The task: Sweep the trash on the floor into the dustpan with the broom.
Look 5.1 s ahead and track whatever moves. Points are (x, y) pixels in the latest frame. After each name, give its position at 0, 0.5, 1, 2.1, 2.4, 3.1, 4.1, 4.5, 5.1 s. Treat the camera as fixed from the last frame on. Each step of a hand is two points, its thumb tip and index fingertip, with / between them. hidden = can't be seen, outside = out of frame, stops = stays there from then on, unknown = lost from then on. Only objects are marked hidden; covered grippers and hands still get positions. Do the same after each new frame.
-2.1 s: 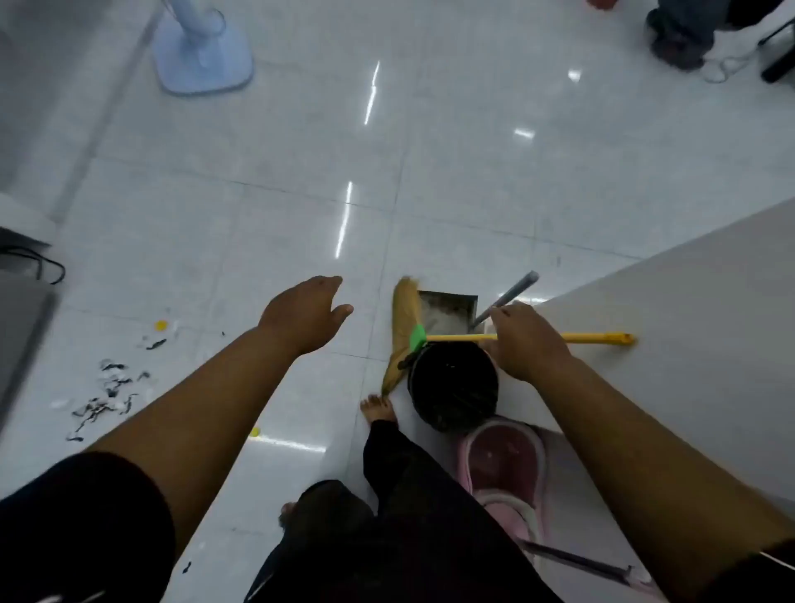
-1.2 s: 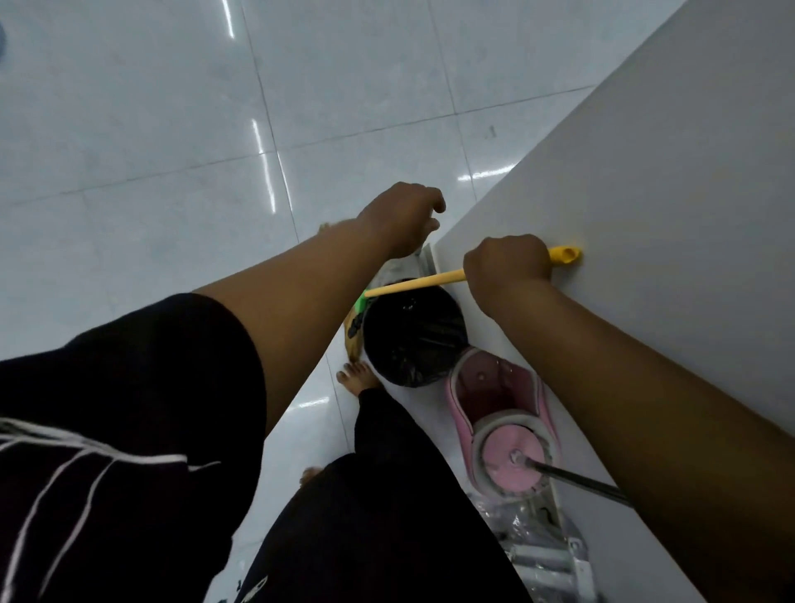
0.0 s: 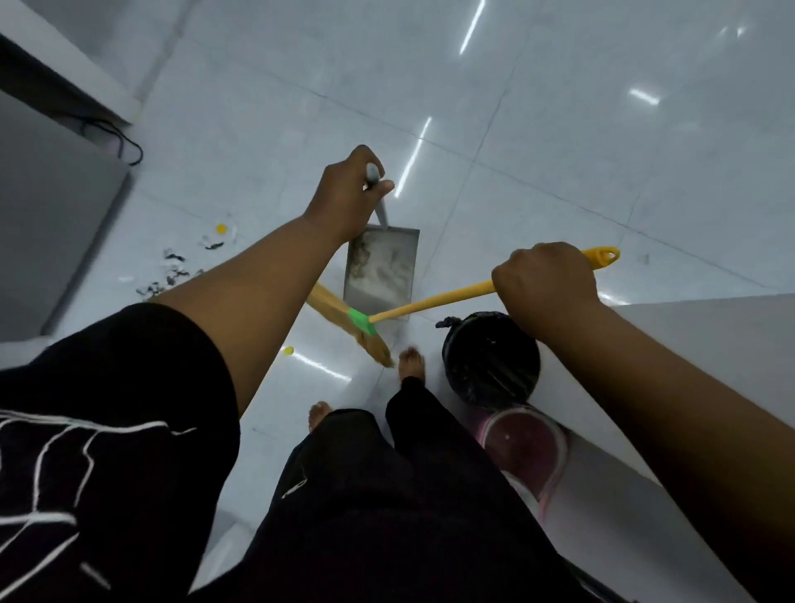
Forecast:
yellow-handled straw broom: (379, 317) (286, 368) (270, 402) (268, 346) (225, 381) (151, 385) (125, 308) (114, 278) (148, 186)
long-handled metal dustpan: (381, 267) (278, 304) (243, 373) (202, 396) (195, 435) (193, 447) (196, 385) (193, 377) (177, 347)
pile of black and white paper scraps: (171, 274) (171, 274) (171, 274) (171, 274) (171, 274) (171, 274) (171, 274) (16, 284) outside
left hand: (386, 182)/(376, 178) (181, 274)/(183, 253) (63, 356)/(56, 363) outside outside outside outside outside outside
right hand: (532, 292)/(527, 301) (409, 254)/(405, 270) (323, 249)/(322, 254) (300, 287)/(303, 286) (254, 344)/(258, 338) (217, 317)/(210, 323) unknown

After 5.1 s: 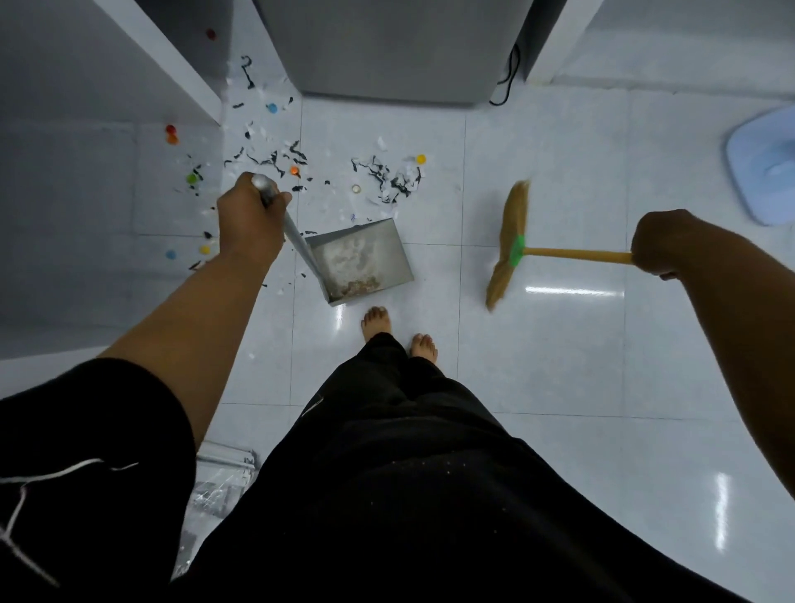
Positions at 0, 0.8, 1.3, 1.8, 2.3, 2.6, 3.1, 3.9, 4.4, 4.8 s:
yellow-handled straw broom: (530, 251) (407, 191) (405, 172) (403, 154) (402, 138) (388, 188) (386, 195) (362, 232) (379, 204) (404, 242)
long-handled metal dustpan: (359, 260) (319, 230) (352, 191) (376, 200) (351, 275) (344, 322) (339, 348) (327, 340) (332, 336) (335, 337)
pile of black and white paper scraps: (391, 179) (360, 158) (384, 137) (384, 137) (371, 163) (359, 215) (352, 261) (349, 272) (355, 277) (357, 280)
yellow bottle cap: (421, 159) (421, 159) (421, 159) (421, 159) (421, 159) (421, 159) (421, 159) (421, 159) (421, 159) (402, 205)
left hand: (280, 197)/(274, 192) (252, 161)/(243, 164) (275, 136)/(266, 136) (284, 194)/(276, 192) (264, 307)/(258, 310) (264, 355)/(261, 363) (269, 377)/(266, 382) (273, 362)/(268, 363) (275, 354)/(270, 356) (286, 352)/(281, 352)
right hand: (654, 257)/(657, 264) (521, 179)/(524, 175) unknown

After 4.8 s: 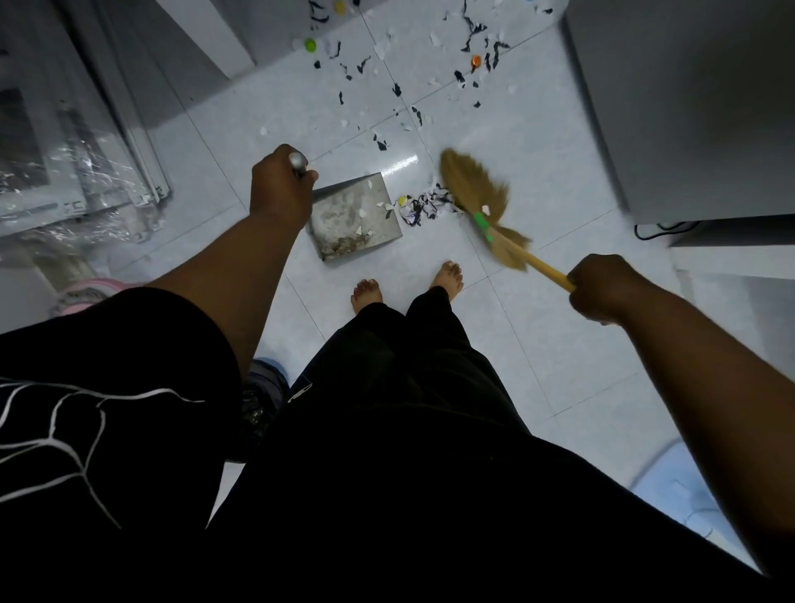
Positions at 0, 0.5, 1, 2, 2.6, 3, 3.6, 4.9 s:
yellow-handled straw broom: (492, 231) (435, 228) (470, 198) (478, 248) (337, 243) (380, 210) (316, 219) (405, 146)
long-handled metal dustpan: (353, 216) (350, 233) (315, 243) (309, 251) (309, 259) (305, 258) (293, 264) (323, 224)
pile of black and white paper scraps: (425, 205) (363, 232) (335, 235) (332, 243) (323, 251) (328, 248) (314, 255) (341, 220)
yellow bottle cap: (479, 203) (372, 223) hidden hidden hidden hidden hidden (364, 220)
yellow bottle cap: (401, 201) (357, 230) (331, 237) (332, 234) (330, 238) (329, 246) (319, 251) (347, 223)
left hand: (305, 172)/(302, 166) (287, 184)/(280, 181) (229, 216)/(220, 213) (235, 218)/(233, 211) (234, 226)/(229, 218) (221, 231)/(218, 225) (207, 243)/(205, 236) (149, 220)/(139, 219)
right hand: (587, 294)/(581, 299) (609, 287)/(583, 276) (603, 244)/(591, 235) (593, 321)/(585, 317) (484, 327)/(472, 311) (546, 320)/(532, 291) (488, 317)/(475, 291) (587, 234)/(573, 209)

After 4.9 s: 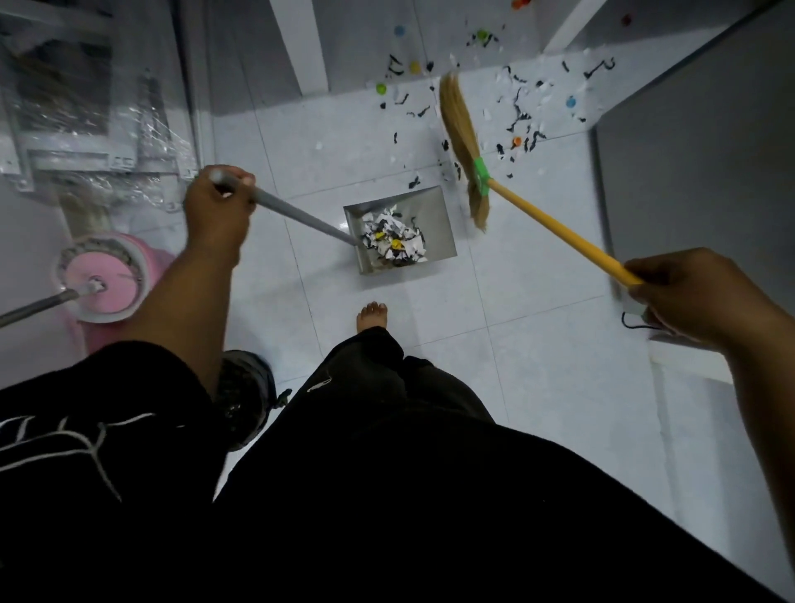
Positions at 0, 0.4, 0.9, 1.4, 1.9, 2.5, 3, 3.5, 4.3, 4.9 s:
yellow-handled straw broom: (493, 184) (480, 188) (402, 200) (457, 165) (287, 156) (201, 267) (316, 147) (361, 106) outside (292, 109)
long-handled metal dustpan: (397, 230) (379, 212) (302, 235) (317, 268) (315, 287) (272, 327) (275, 274) (288, 211) (254, 175) (285, 194)
pile of black and white paper scraps: (391, 236) (370, 220) (294, 246) (311, 278) (314, 300) (271, 339) (272, 286) (282, 222) (254, 187) (288, 207)
yellow bottle cap: (397, 245) (371, 229) (299, 253) (318, 285) (322, 304) (280, 341) (278, 291) (289, 228) (261, 191) (293, 212)
yellow bottle cap: (379, 244) (354, 219) (278, 249) (297, 286) (302, 311) (262, 352) (258, 298) (266, 229) (243, 198) (276, 219)
left hand: (252, 185)/(248, 182) (273, 171)/(274, 165) (185, 235)/(179, 228) (200, 296)/(195, 291) (214, 345)/(212, 347) (213, 404)/(209, 403) (201, 313)/(200, 317) (215, 235)/(211, 232) (189, 227)/(185, 230) (202, 244)/(198, 248)
right hand: (632, 287)/(621, 267) (632, 285)/(617, 264) (577, 225)/(565, 223) (565, 185)/(558, 186) (458, 134)/(442, 132) (271, 221)/(274, 228) (411, 128)/(414, 138) (489, 116)/(481, 115) outside/(288, 2) (388, 105)/(393, 116)

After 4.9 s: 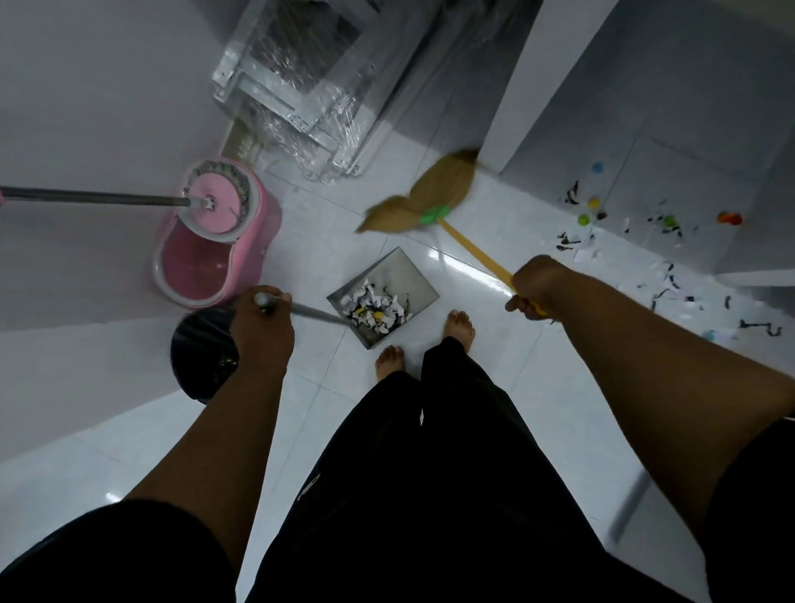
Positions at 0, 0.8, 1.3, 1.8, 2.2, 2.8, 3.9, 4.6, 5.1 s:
yellow-handled straw broom: (443, 225) (568, 277) (615, 195) (652, 259) (627, 322) (665, 303) (602, 264) (576, 254) (618, 259)
long-handled metal dustpan: (381, 297) (433, 301) (501, 268) (538, 256) (521, 246) (513, 245) (520, 261) (496, 247) (473, 239)
pile of black and white paper scraps: (375, 308) (421, 306) (489, 274) (525, 258) (510, 246) (500, 242) (514, 254) (490, 245) (465, 238)
yellow bottle cap: (376, 316) (420, 314) (488, 282) (524, 266) (503, 254) (495, 249) (507, 260) (480, 251) (457, 246)
yellow bottle cap: (358, 312) (406, 300) (475, 269) (488, 250) (498, 234) (493, 228) hidden hidden hidden
yellow bottle cap: (594, 203) (594, 203) (594, 203) (594, 203) (594, 203) (594, 203) hidden (514, 238) (488, 228)
left hand: (285, 294)/(280, 295) (371, 257)/(370, 252) (435, 224)/(430, 219) (477, 202)/(477, 196) (484, 176)/(485, 170) (494, 169)/(501, 163) (517, 188)/(533, 185) (481, 168)/(491, 166) (428, 154)/(436, 149)
right hand: (526, 282)/(522, 295) (671, 414)/(660, 402) (674, 275)/(663, 282) (699, 377)/(688, 370) (661, 447)/(643, 447) (646, 505)/(634, 492) (596, 466)/(573, 465) (574, 418)/(556, 420) (639, 450)/(618, 451)

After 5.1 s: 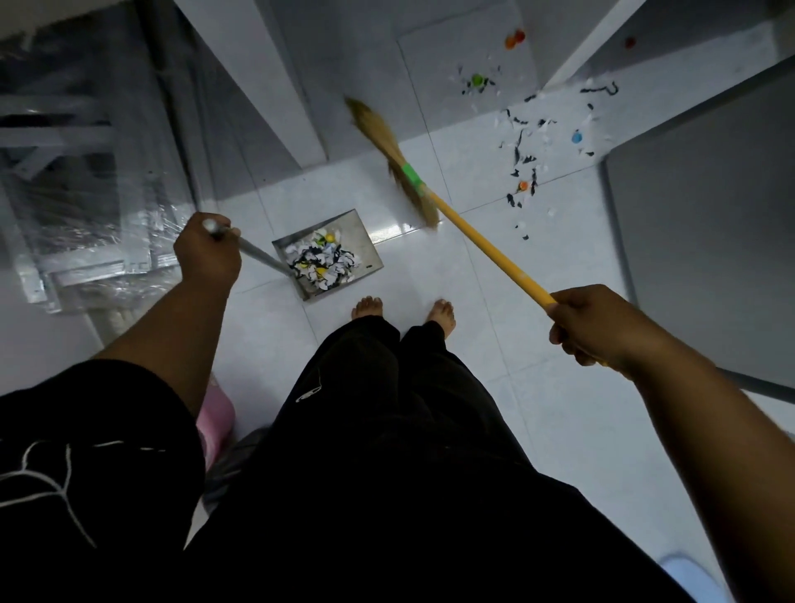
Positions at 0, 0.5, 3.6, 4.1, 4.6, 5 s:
yellow-handled straw broom: (424, 188) (328, 223) (445, 3) outside outside (510, 77)
long-handled metal dustpan: (327, 255) (303, 268) (433, 56) (418, 102) (409, 130) (420, 122)
pile of black and white paper scraps: (320, 260) (299, 272) (429, 59) (413, 104) (403, 132) (414, 125)
yellow bottle cap: (320, 271) (300, 283) (427, 64) (410, 111) (400, 140) (412, 133)
yellow bottle cap: hidden hidden (416, 58) (397, 102) (386, 131) (398, 124)
yellow bottle cap: (329, 237) (306, 249) (430, 57) (421, 88) (415, 109) (429, 100)
orange bottle cap: (511, 42) (511, 42) (511, 42) (511, 42) (511, 42) (544, 74)
red bottle cap: (519, 36) (519, 36) (519, 36) (519, 36) (519, 36) (542, 57)
left hand: (229, 231)/(230, 223) (210, 247)/(209, 241) (387, 3)/outside unknown
right hand: (552, 307)/(542, 319) (464, 311)/(456, 327) (509, 159)/(508, 134) unknown

